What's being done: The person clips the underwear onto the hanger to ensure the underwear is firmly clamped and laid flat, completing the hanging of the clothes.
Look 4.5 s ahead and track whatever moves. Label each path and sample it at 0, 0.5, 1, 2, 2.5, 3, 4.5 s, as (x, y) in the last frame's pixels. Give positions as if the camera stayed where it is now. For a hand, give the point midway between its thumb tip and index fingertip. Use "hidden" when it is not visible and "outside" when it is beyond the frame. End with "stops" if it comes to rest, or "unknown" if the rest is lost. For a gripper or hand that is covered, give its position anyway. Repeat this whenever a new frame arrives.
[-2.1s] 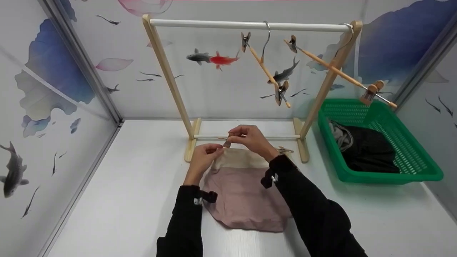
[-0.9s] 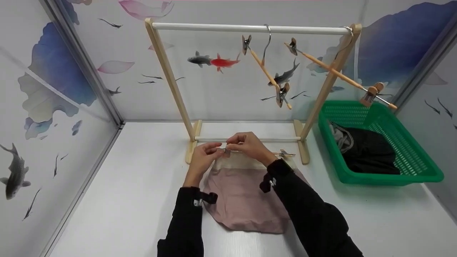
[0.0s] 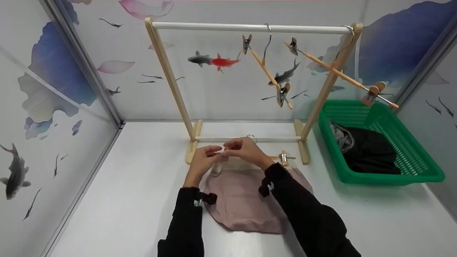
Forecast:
pink underwear with cream waistband: (249, 194) (249, 194) (254, 196) (254, 196) (254, 196) (260, 198) (264, 196)
left hand: (227, 152) (226, 152) (224, 152) (231, 149) (264, 155) (284, 155) (285, 155)
right hand: (227, 150) (229, 146) (235, 143) (289, 151) (302, 159) (299, 160) (291, 163)

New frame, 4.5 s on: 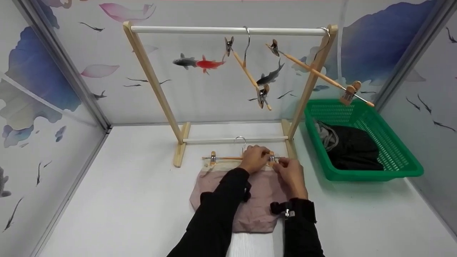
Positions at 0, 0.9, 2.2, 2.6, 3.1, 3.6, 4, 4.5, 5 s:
wooden clip hanger: (241, 158) (241, 155) (241, 155) (240, 154) (240, 154) (240, 154) (240, 151) stops
left hand: (273, 154) (274, 146) (277, 148) (275, 146) (276, 145) (276, 145) (274, 142) stops
right hand: (279, 162) (280, 156) (278, 153) (276, 154) (279, 152) stops

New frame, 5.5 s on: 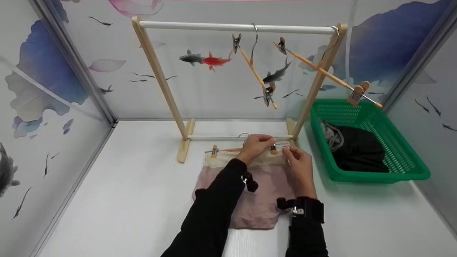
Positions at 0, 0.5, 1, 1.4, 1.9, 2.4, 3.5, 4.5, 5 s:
left hand: (278, 140) (278, 141) (278, 144) (276, 147) (274, 148) (253, 148) (250, 155) (249, 152) (253, 142)
right hand: (286, 148) (287, 148) (288, 149) (289, 150) (295, 144) (287, 145) (281, 153) (282, 152) (288, 143)

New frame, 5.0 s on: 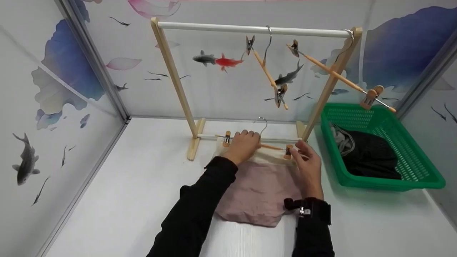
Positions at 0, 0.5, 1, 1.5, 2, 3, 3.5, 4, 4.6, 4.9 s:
pink underwear with cream waistband: (255, 184) (247, 175) (249, 175) (249, 177) (255, 167) (231, 155) (210, 147) (190, 129) stops
wooden clip hanger: (259, 145) (253, 138) (249, 136) (247, 137) (252, 128) (234, 112) (206, 81) (183, 61) (176, 64) (177, 66)
left hand: (262, 143) (258, 138) (252, 136) (249, 135) (247, 125) (232, 104) (207, 73) (183, 53) (180, 54) (178, 55)
right hand: (297, 145) (285, 152) (281, 146) (273, 147) (274, 140) (246, 131) (210, 101) (188, 73) (176, 69) (177, 73)

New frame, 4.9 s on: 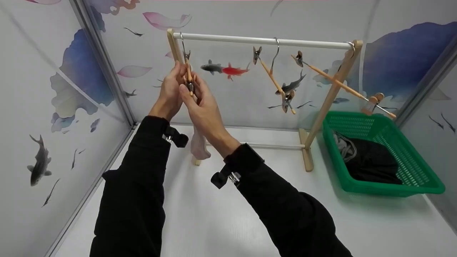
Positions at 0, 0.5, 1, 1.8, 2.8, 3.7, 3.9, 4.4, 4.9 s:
pink underwear with cream waistband: (198, 132) (198, 132) (189, 109) (187, 102) stops
black ribbed underwear: (373, 161) (373, 161) (373, 161) (373, 161) (369, 167) (367, 169) (365, 168) (371, 166) (371, 157)
left hand: (190, 63) (187, 65) (171, 78) (243, 130) (342, 166) (353, 164) (350, 164) (350, 160) (357, 158)
right hand: (191, 80) (191, 87) (214, 109) (276, 133) (353, 154) (359, 161) (360, 161) (361, 158) (365, 142)

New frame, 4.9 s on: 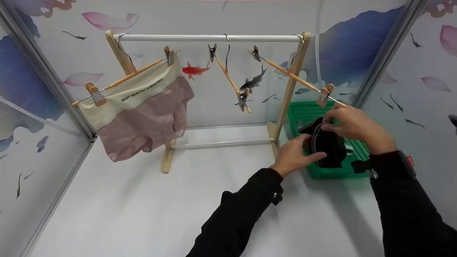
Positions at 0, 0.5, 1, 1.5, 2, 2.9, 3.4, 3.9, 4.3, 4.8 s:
black ribbed underwear: (328, 145) (318, 147) (298, 148) (274, 158) (245, 178) (237, 176) (231, 177) (227, 171) (225, 169) (223, 182)
left hand: (320, 146) (308, 141) (285, 129) (260, 136) (228, 164) (213, 161) (200, 159) (191, 152) (180, 150) (172, 154)
right hand: (324, 130) (315, 130) (305, 135) (284, 147) (269, 159) (282, 158) (284, 161) (289, 148) (300, 137) (302, 142)

